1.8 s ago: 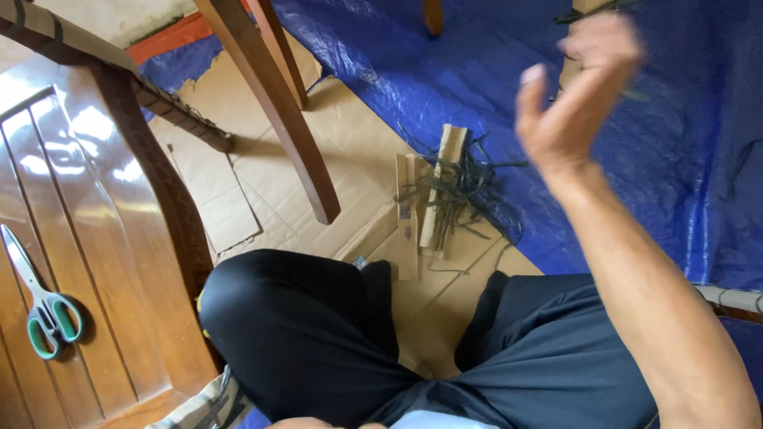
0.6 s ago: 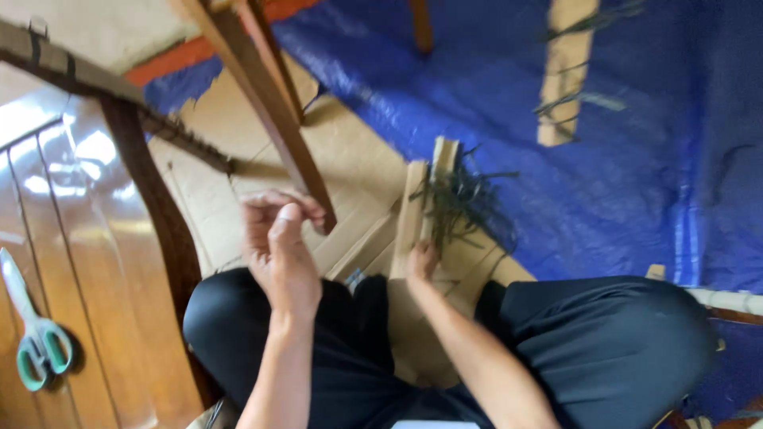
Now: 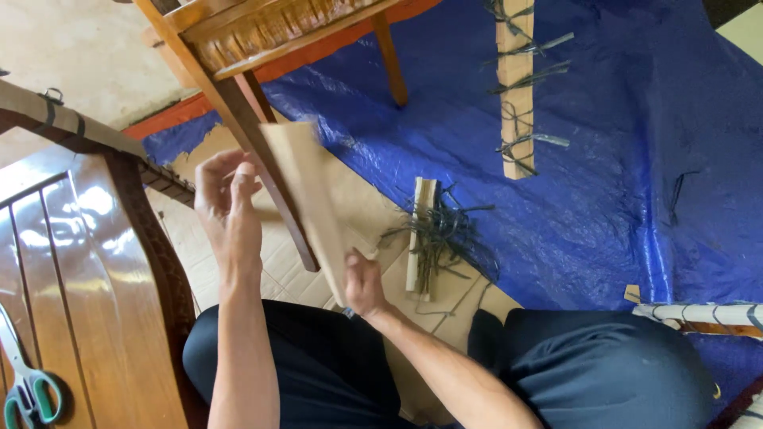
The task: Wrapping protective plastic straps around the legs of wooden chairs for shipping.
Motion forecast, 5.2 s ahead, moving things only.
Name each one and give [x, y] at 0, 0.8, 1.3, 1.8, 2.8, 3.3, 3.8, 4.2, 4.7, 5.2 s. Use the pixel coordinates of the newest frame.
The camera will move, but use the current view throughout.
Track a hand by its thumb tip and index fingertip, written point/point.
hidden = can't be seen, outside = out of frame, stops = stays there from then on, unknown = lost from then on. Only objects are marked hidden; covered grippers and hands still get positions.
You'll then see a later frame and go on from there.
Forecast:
folded cardboard corner protector: [316, 210] [280, 166] [280, 169] [278, 170] [279, 176] [273, 182] [274, 179] [274, 179] [276, 181] [274, 174]
left hand: [244, 167]/[240, 157] [265, 162]/[249, 150] [278, 173]/[247, 149] [287, 180]/[250, 151] [286, 179]/[244, 156] [280, 185]/[246, 163] [279, 180]/[241, 158] [287, 167]/[243, 158] stops
right hand: [354, 254]/[346, 265] [314, 232]/[327, 226] [312, 233]/[322, 226] [311, 232]/[320, 226] [336, 212]/[345, 197] [519, 11]/outside [491, 29]/[527, 4] [494, 33]/[521, 18] [500, 38]/[544, 4] [446, 198]/[444, 199]

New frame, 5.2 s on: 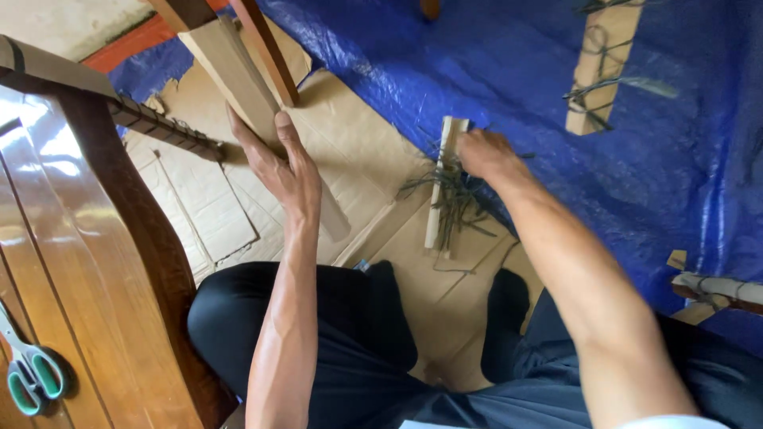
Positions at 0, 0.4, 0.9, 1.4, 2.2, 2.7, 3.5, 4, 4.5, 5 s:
folded cardboard corner protector: [265, 129] [264, 112] [269, 103] [271, 102] [280, 101] [324, 152] [429, 192] [421, 190] [423, 188] [434, 188]
dark green plastic strap: hidden hidden hidden [504, 152] [462, 115] [464, 96] [485, 122] [459, 142] [457, 140] [474, 144]
pile of dark plastic straps: [460, 185] [465, 167] [457, 167] [451, 191] stops
left hand: [281, 113]/[226, 97] [284, 105]/[230, 95] [285, 99]/[233, 89] [289, 101]/[240, 92] [302, 95]/[249, 82] [351, 155]/[307, 138] [469, 175]/[460, 161] [458, 167]/[447, 156] [457, 158]/[450, 147] [461, 156]/[463, 149]
right hand: [470, 150]/[467, 151] [479, 184]/[493, 174] [440, 176]/[443, 173] [505, 150]/[505, 147] [462, 102]/[474, 91] [461, 41]/[465, 35] [505, 97]/[510, 94] [493, 146]/[486, 132] [471, 157]/[469, 143] [477, 145]/[477, 141]

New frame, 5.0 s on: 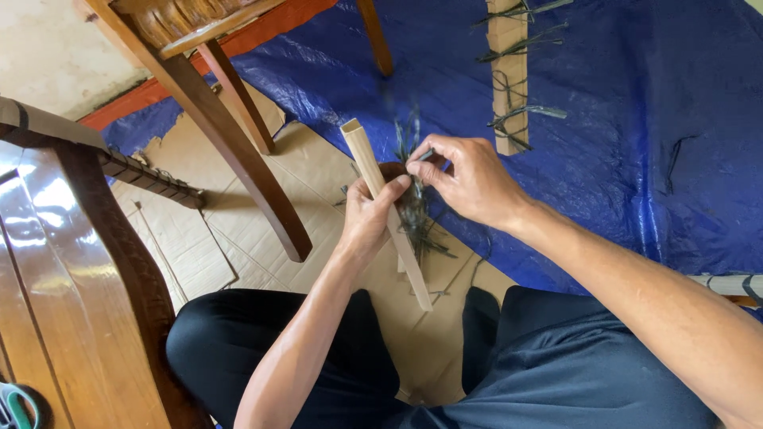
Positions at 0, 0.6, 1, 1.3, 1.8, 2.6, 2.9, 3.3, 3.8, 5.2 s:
folded cardboard corner protector: [385, 209] [386, 211] [384, 214] [379, 210] [370, 213] [398, 200] [412, 206] [393, 211] [388, 207] [384, 200]
dark green plastic strap: [412, 167] [431, 150] [464, 129] [481, 117] [500, 100] [459, 134] [451, 140] [419, 175] [414, 177] [416, 189]
left hand: [404, 178]/[408, 173] [407, 193]/[406, 189] [407, 194]/[412, 185] [402, 197]/[405, 190] [384, 185]/[385, 183] [429, 194]/[430, 177] [442, 203]/[443, 186] [412, 178]/[416, 177] [410, 180]/[413, 180] [416, 192]/[414, 183]
right hand: [410, 166]/[412, 163] [453, 110]/[455, 119] [515, 61]/[517, 71] [553, 40]/[554, 54] [529, 49]/[536, 65] [459, 112]/[469, 107] [451, 113]/[463, 109] [422, 168]/[427, 161] [420, 184]/[417, 172] [423, 195]/[431, 182]

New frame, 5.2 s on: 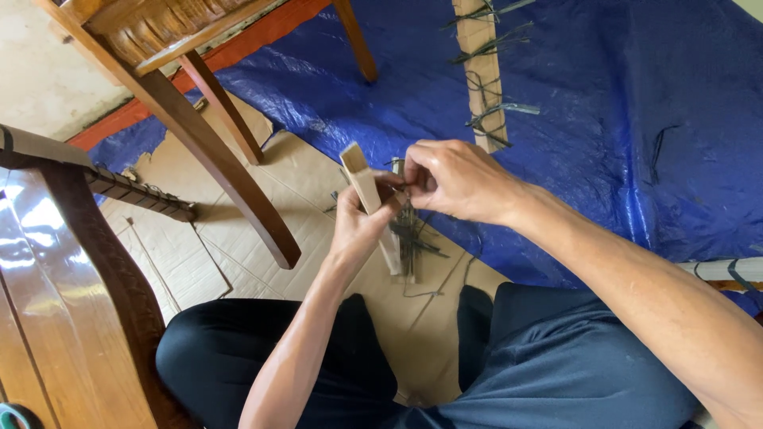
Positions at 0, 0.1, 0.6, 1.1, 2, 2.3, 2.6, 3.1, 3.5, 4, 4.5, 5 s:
folded cardboard corner protector: [372, 205] [371, 195] [373, 186] [387, 167] [368, 187] [370, 192] [369, 194] [370, 195] [371, 193] [373, 193] [378, 193] [368, 186]
dark green plastic strap: [403, 193] [405, 192] [404, 184] [408, 186] [409, 191] [408, 192] [404, 196] [403, 201] [405, 200] [404, 201] [409, 208] [403, 194]
left hand: [403, 196]/[401, 187] [402, 196]/[400, 185] [397, 188]/[392, 174] [396, 189]/[396, 165] [402, 193]/[404, 182] [405, 194]/[402, 189] [401, 200]/[396, 193] [399, 205]/[395, 197] [397, 202]/[396, 196] [394, 203]/[396, 199] [398, 205]/[398, 196] [392, 193]/[398, 181]
right hand: [410, 199]/[416, 185] [413, 195]/[419, 182] [413, 182]/[419, 174] [419, 181]/[418, 171] [420, 189]/[422, 179] [416, 189]/[415, 179] [409, 194]/[412, 187] [412, 196]/[413, 190] [411, 193]/[409, 182] [413, 196]/[412, 185] [414, 187]/[414, 180] [414, 184]/[415, 173]

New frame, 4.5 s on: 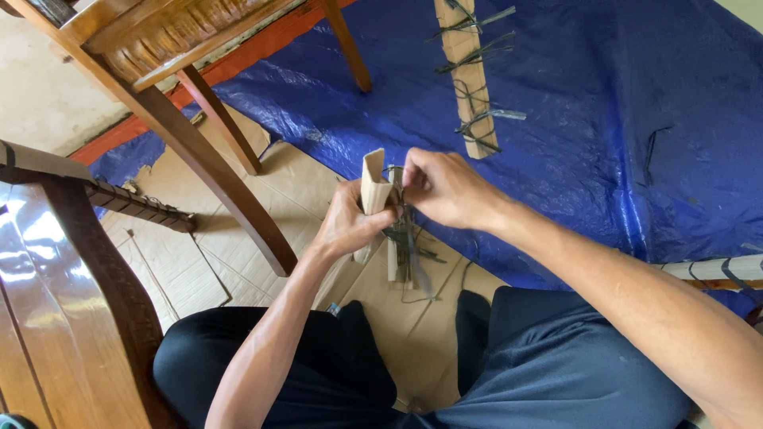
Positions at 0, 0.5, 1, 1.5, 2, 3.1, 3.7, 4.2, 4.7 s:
folded cardboard corner protector: [372, 200] [362, 193] [367, 199] [366, 197] [358, 194] [366, 205] [351, 201] stops
dark green plastic strap: [403, 214] [397, 201] [399, 197] [399, 192] [395, 190] [442, 142] [442, 134] [447, 131] [452, 127]
left hand: [393, 211]/[392, 203] [387, 200]/[392, 188] [392, 202]/[393, 191] [389, 202]/[389, 195] [381, 194]/[383, 184] [390, 197]/[385, 189] [369, 174]/[367, 175] stops
right hand: [407, 194]/[407, 187] [406, 191]/[408, 181] [408, 193]/[405, 181] [407, 188]/[407, 181] [408, 180]/[409, 180] [446, 120]/[442, 125] [470, 103]/[454, 113] [479, 94]/[462, 104] [487, 89]/[468, 98]

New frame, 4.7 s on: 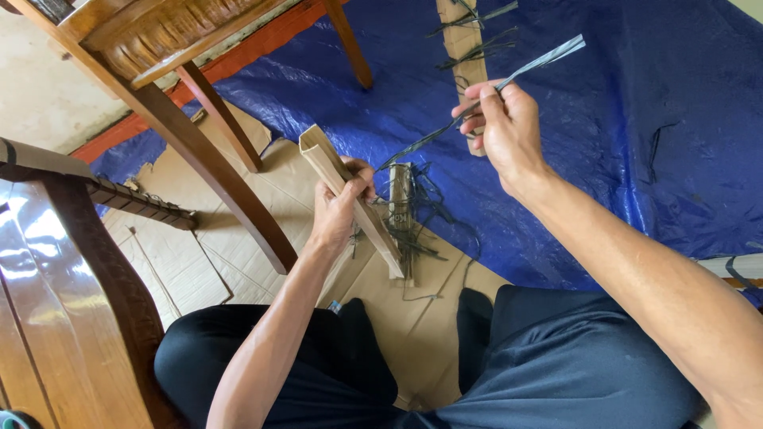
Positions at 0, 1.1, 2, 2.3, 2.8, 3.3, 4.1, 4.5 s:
folded cardboard corner protector: [351, 200] [351, 200] [345, 203] [305, 194] [233, 198] stops
dark green plastic strap: [451, 125] [450, 124] [493, 84] [427, 93] [306, 179] [274, 210] [273, 188] [266, 176]
left hand: [367, 173]/[365, 171] [369, 173]/[367, 172] [363, 169]/[346, 161] [305, 153]/[296, 149] [224, 155]/[210, 163] [228, 157]/[203, 164] [224, 170]/[186, 163] [218, 175]/[186, 161]
right hand: [486, 87]/[467, 96] [486, 85]/[467, 93] [490, 78]/[476, 90] [435, 118]/[432, 129] [319, 195]/[307, 188] [273, 223]/[270, 214] [277, 219]/[277, 209] [275, 217]/[269, 200]

